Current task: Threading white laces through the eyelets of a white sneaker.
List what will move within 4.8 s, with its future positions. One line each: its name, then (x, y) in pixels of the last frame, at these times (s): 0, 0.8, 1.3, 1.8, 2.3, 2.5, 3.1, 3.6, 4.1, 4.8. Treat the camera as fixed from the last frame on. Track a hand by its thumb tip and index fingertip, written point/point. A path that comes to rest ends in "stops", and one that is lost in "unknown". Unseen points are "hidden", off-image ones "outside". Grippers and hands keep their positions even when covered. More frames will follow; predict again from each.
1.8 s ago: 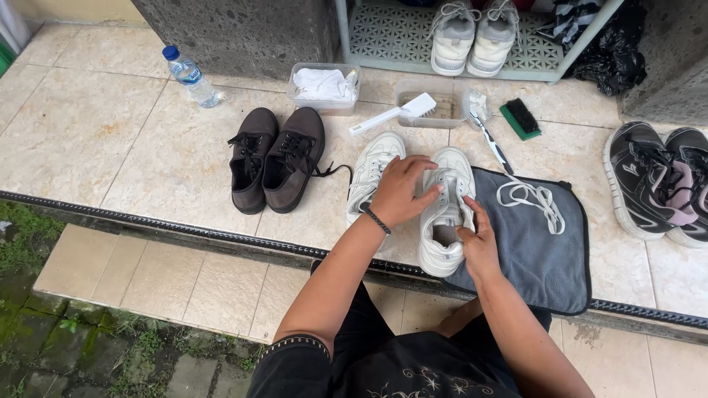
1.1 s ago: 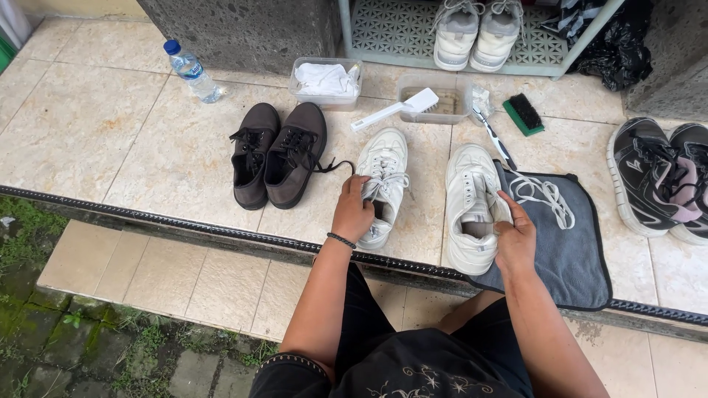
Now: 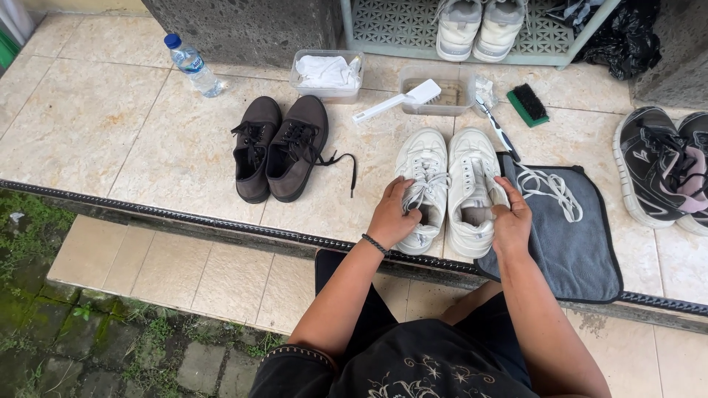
white shoelace: (427, 182) (427, 182) (426, 178) (427, 179) (433, 171) (432, 172) (437, 161) (435, 160) (428, 166) (448, 158)
left hand: (415, 212)/(411, 184) (418, 191)/(430, 173) (416, 163)/(417, 162) (421, 172)/(421, 176) (438, 161)/(446, 160) (430, 162)/(438, 158) (424, 180)/(425, 156) (425, 172)/(432, 167) (420, 163)/(422, 158) (435, 178)/(436, 173)
right hand: (494, 211)/(498, 178) (491, 210)/(497, 178) (491, 209)/(496, 178) (454, 177)/(451, 162) (432, 179)/(433, 174) (433, 179)/(433, 175) (449, 142)/(449, 140) (439, 161)/(436, 138) (429, 177)/(426, 169) (480, 150)/(481, 135)

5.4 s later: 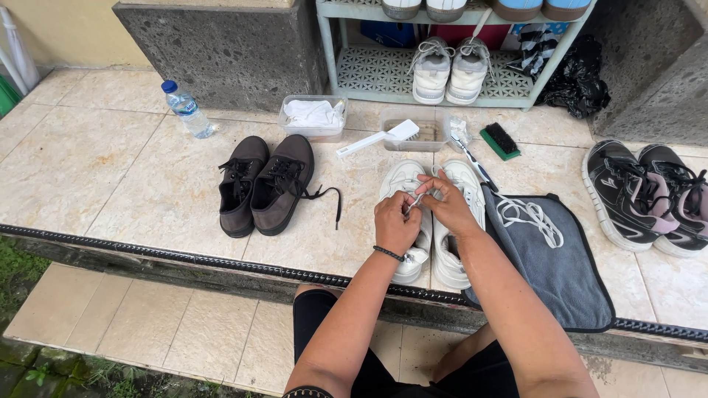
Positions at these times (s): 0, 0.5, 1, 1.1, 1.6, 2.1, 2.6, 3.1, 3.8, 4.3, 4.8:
left hand: (416, 209)/(412, 209) (401, 196)/(404, 210) (391, 195)/(401, 205) (386, 196)/(398, 204) (375, 198)/(385, 204) (338, 183)/(347, 186) (377, 157)/(383, 160) (402, 206)/(390, 188) (414, 212)/(412, 210) (401, 199)/(407, 195) (375, 202)/(379, 196)
right hand: (421, 200)/(417, 193) (443, 177)/(434, 171) (405, 218)/(408, 208) (407, 214)/(408, 207) (453, 167)/(431, 175) (424, 183)/(419, 188) (403, 222)/(407, 210) (410, 211)/(411, 206) (428, 184)/(432, 183) (426, 188)/(431, 185) (442, 180)/(439, 183)

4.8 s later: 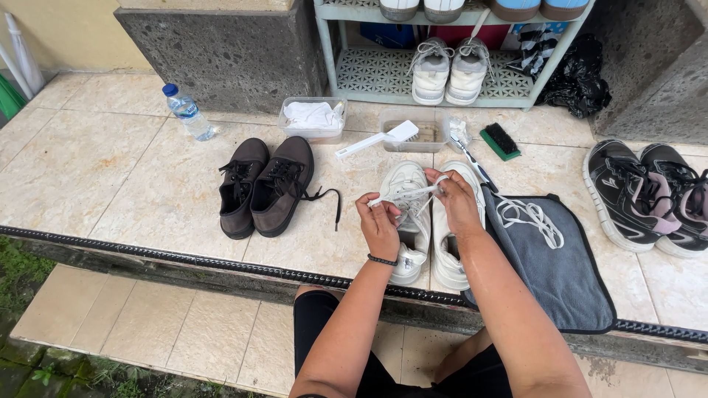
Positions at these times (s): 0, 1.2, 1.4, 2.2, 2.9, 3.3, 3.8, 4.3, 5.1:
white shoelace: (408, 193) (421, 209) (425, 212) (409, 204) (408, 202) (411, 205) (400, 203) (402, 202) (408, 200)
left hand: (373, 203)/(378, 197) (429, 222)/(421, 192) (440, 220)/(426, 197) (385, 203)/(366, 178) (392, 208)/(387, 202) (406, 221)/(401, 194) (398, 219)/(398, 199) (398, 220)/(399, 212) (393, 219)/(391, 212)
right hand: (441, 181)/(438, 184) (434, 183)/(428, 189) (427, 187)/(423, 190) (453, 171)/(436, 180) (440, 187)/(426, 189) (417, 194)/(416, 196) (407, 214)/(407, 203) (411, 205)/(410, 198) (421, 191)/(425, 182)

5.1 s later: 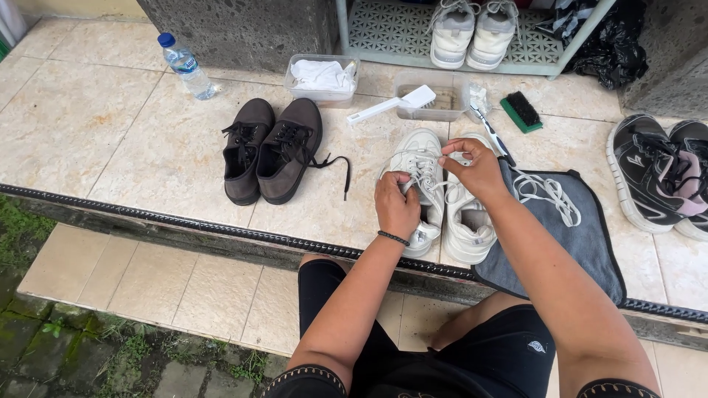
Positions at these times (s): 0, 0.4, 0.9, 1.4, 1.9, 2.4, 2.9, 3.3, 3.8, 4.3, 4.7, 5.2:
left hand: (407, 190)/(405, 183) (410, 190)/(407, 184) (410, 191)/(406, 185) (412, 192)/(407, 191) (412, 197)/(401, 185) (411, 194)/(406, 183) (414, 191)/(409, 181) (424, 183)/(420, 188) (420, 178)/(414, 178) (423, 181)/(420, 184) (415, 180)/(410, 182) (427, 182)/(422, 185)
right hand: (439, 162)/(443, 152) (432, 174)/(432, 172) (418, 186)/(420, 173) (425, 183)/(423, 176) (426, 177)/(425, 176) (428, 172)/(426, 173) (431, 171)/(430, 174) (427, 177)/(426, 175) (419, 191)/(421, 184) (430, 177)/(430, 166) (422, 184)/(423, 177) (432, 171)/(436, 157)

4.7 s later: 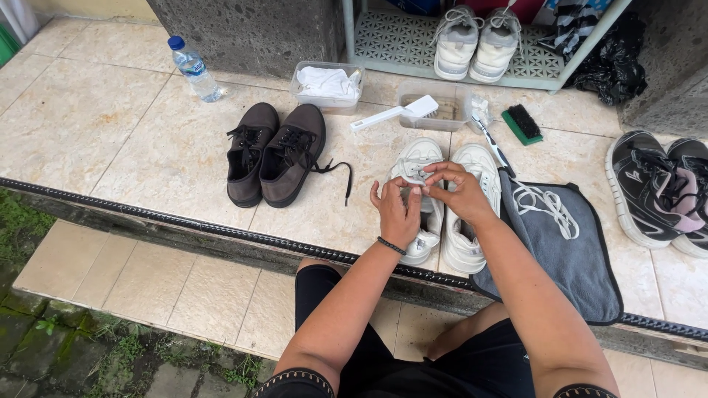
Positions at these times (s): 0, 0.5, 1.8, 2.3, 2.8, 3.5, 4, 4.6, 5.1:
left hand: (416, 187)/(411, 189) (428, 189)/(423, 192) (423, 199)/(420, 198) (407, 188)/(405, 194) (395, 190)/(394, 168) (403, 190)/(390, 172) stops
right hand: (423, 192)/(424, 185) (433, 178)/(438, 166) (425, 210)/(429, 187) (439, 203)/(436, 189) (437, 189)/(437, 175) (440, 186)/(440, 186) (446, 183)/(450, 169) (469, 171)/(465, 161) (486, 161)/(477, 154)

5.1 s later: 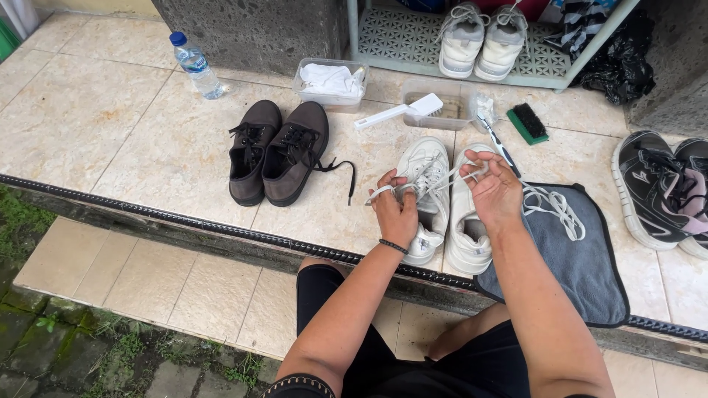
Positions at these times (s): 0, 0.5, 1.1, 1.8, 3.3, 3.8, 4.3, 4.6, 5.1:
white shoelace: (431, 182) (432, 182) (417, 189) (416, 186) (415, 188) (416, 188) (426, 186) (417, 187) (418, 186)
left hand: (409, 192)/(397, 173) (425, 196)/(411, 180) (421, 197)/(412, 181) (420, 195)/(410, 183) (404, 199)/(399, 176) (412, 200)/(407, 178) (415, 190)/(405, 178) (416, 187)/(407, 180) (401, 188)/(406, 180)
right hand: (492, 161)/(483, 154) (464, 165)/(474, 157) (427, 196)/(428, 186) (432, 191)/(432, 188) (429, 189)/(436, 183) (425, 200)/(426, 193) (470, 162)/(466, 166) (425, 198)/(426, 180) (429, 193)/(430, 182)

